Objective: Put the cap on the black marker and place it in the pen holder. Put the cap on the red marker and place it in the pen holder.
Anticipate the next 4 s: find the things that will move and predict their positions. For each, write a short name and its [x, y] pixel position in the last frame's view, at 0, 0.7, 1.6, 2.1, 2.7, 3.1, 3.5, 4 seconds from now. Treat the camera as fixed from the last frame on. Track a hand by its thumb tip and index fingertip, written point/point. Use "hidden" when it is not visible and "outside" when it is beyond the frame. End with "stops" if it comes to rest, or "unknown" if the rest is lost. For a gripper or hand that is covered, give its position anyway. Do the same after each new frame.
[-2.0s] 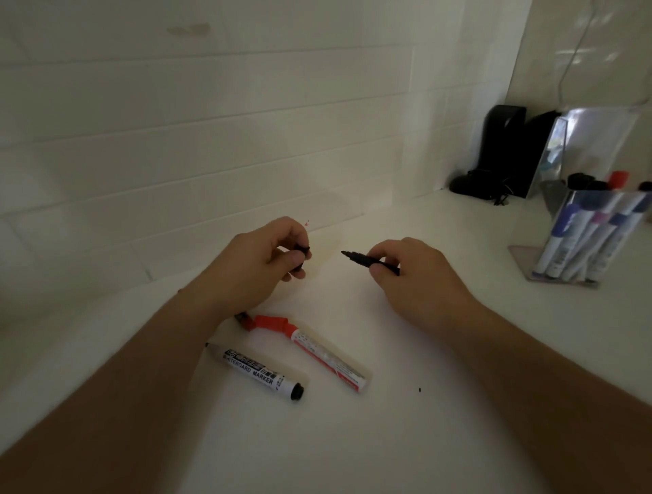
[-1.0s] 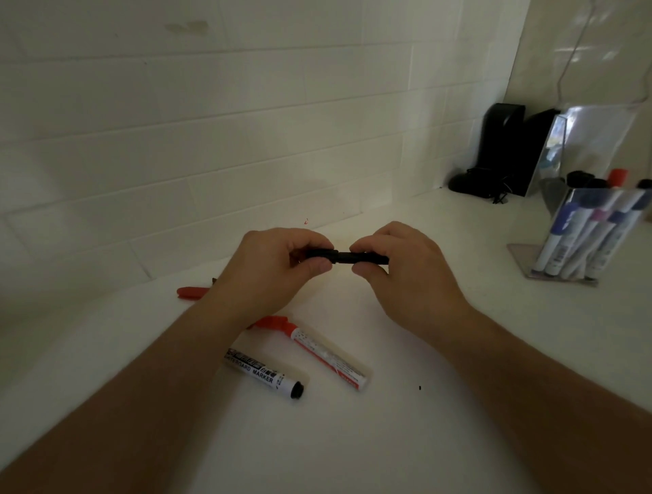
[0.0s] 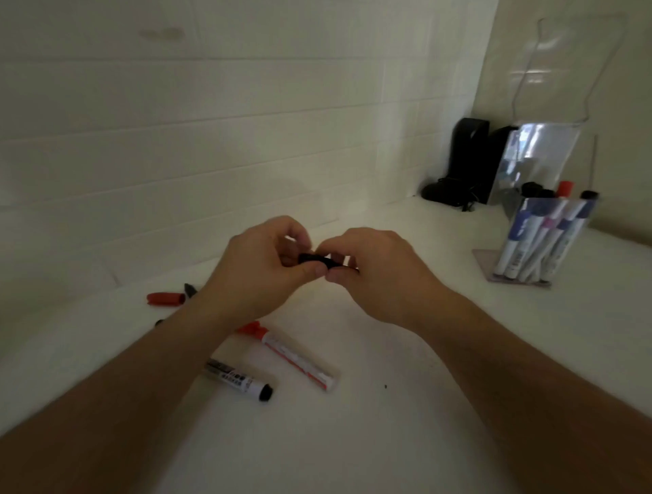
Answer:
slim all-black marker: [336, 265] [580, 168] hidden hidden hidden hidden hidden hidden
slim black marker cap: [311, 259] [589, 130] hidden hidden hidden hidden hidden hidden
red and white marker: [296, 359] [296, 359] [296, 359] [325, 341] [353, 266] [341, 261] stops
bright red marker cap: [248, 327] [248, 327] [248, 327] [244, 318] [264, 258] [264, 242] [264, 243] [271, 252]
left hand: [324, 265]/[311, 251] [551, 219]/[558, 161] [305, 212]/[312, 199] [255, 335]/[256, 314] [269, 264]/[272, 252] [261, 244]/[266, 243] [260, 247]/[265, 243] [267, 253]/[269, 249]
right hand: [323, 266]/[313, 257] [586, 148]/[588, 102] [359, 250]/[352, 236] [300, 336]/[322, 326] [344, 268]/[345, 261] [335, 251]/[328, 258] [337, 251]/[328, 259] [330, 260]/[327, 260]

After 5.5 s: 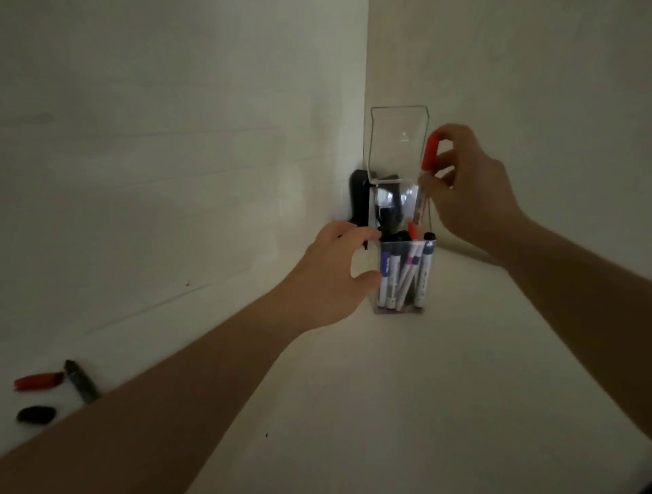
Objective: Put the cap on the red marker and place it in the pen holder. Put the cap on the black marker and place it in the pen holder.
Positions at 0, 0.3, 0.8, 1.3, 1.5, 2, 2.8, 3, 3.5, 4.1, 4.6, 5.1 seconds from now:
red and white marker: [423, 196] [407, 253] hidden hidden hidden hidden hidden hidden hidden hidden hidden hidden
bright red marker cap: [431, 154] [412, 223] hidden hidden hidden hidden hidden hidden hidden hidden hidden hidden
black marker with red end: [83, 384] [83, 384] [83, 384] [83, 384] [76, 385] [253, 309] [264, 306] [258, 308] [254, 317] [254, 321] [259, 320] [307, 265]
dark red marker cap: [39, 382] [39, 382] [39, 382] [39, 382] [39, 382] [77, 316] [196, 317] [198, 319] [204, 322] [211, 323] [222, 324] [268, 264]
left hand: [379, 271]/[381, 228] [390, 276]/[390, 221] [245, 281]/[256, 266] [29, 340]/[38, 333] [36, 339]/[26, 353] [77, 315]/[77, 316] [200, 330]/[202, 317] [207, 332]/[206, 320] [215, 329]/[222, 309] [220, 331]/[220, 319] [211, 321]/[227, 319] [232, 262]/[252, 250]
right hand: [426, 173]/[432, 139] [411, 219]/[399, 217] [328, 235]/[320, 221] [75, 355]/[91, 339] [60, 384]/[92, 357] [257, 311]/[242, 306] [245, 314]/[246, 307] [240, 317]/[239, 307] [235, 320]/[234, 310] [228, 322]/[228, 317] [235, 325]/[234, 319] [281, 265]/[275, 268]

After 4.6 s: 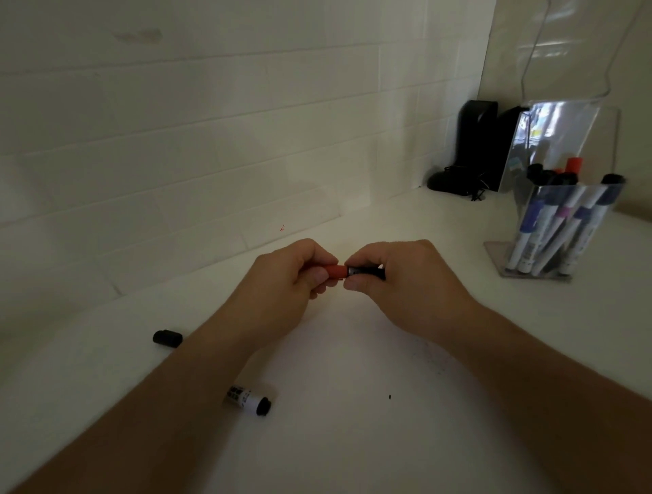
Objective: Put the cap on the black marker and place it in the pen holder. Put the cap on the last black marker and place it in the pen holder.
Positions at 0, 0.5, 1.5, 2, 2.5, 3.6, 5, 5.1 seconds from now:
black marker with red end: [371, 272] [456, 208] hidden hidden hidden hidden hidden hidden
dark red marker cap: [331, 272] [402, 204] hidden hidden hidden hidden hidden hidden
white whiteboard marker with black print: [234, 393] [234, 393] [234, 393] [234, 393] [342, 272] [378, 263] stops
wide black marker cap: [167, 338] [167, 338] [167, 338] [167, 338] [211, 312] [314, 249] [326, 254] [331, 257]
left hand: [319, 268]/[337, 267] [354, 201]/[379, 187] [441, 233]/[464, 205] [181, 234]/[197, 227] [214, 325]/[225, 312] [306, 250]/[320, 241] [319, 260]/[322, 246] [324, 262]/[327, 249]
right hand: [345, 275]/[343, 268] [417, 206]/[408, 210] [625, 133]/[589, 131] [188, 400]/[208, 344] [335, 270]/[343, 276] [365, 261]/[359, 253] [364, 268]/[359, 259] [364, 269]/[359, 258]

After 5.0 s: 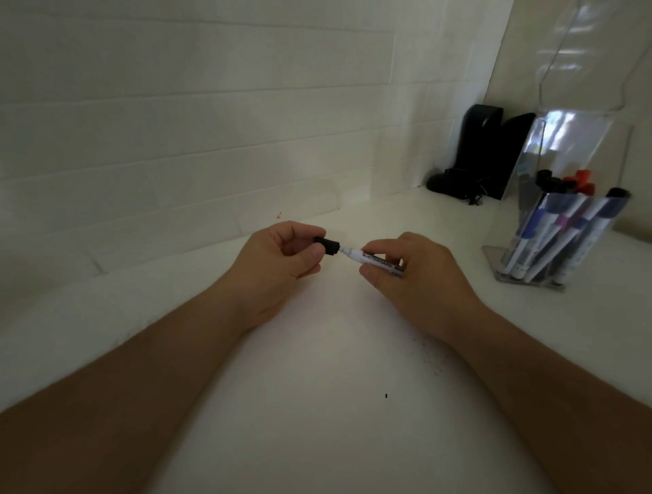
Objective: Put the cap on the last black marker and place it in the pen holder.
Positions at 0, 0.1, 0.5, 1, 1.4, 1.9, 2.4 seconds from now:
white whiteboard marker with black print: [381, 264] [379, 262] [387, 259] [381, 266] [396, 271] outside [596, 208]
wide black marker cap: [327, 245] [331, 248] [345, 260] [341, 263] [365, 262] outside [624, 151]
left hand: [319, 251]/[323, 237] [323, 254]/[328, 240] [338, 261]/[349, 258] [333, 267]/[344, 260] [363, 264]/[369, 255] [557, 235]/[578, 174] [552, 233]/[577, 172]
right hand: [365, 262]/[360, 253] [365, 263]/[361, 252] [370, 267]/[376, 254] [363, 268]/[367, 263] [372, 260]/[373, 258] outside [608, 165]/[606, 141]

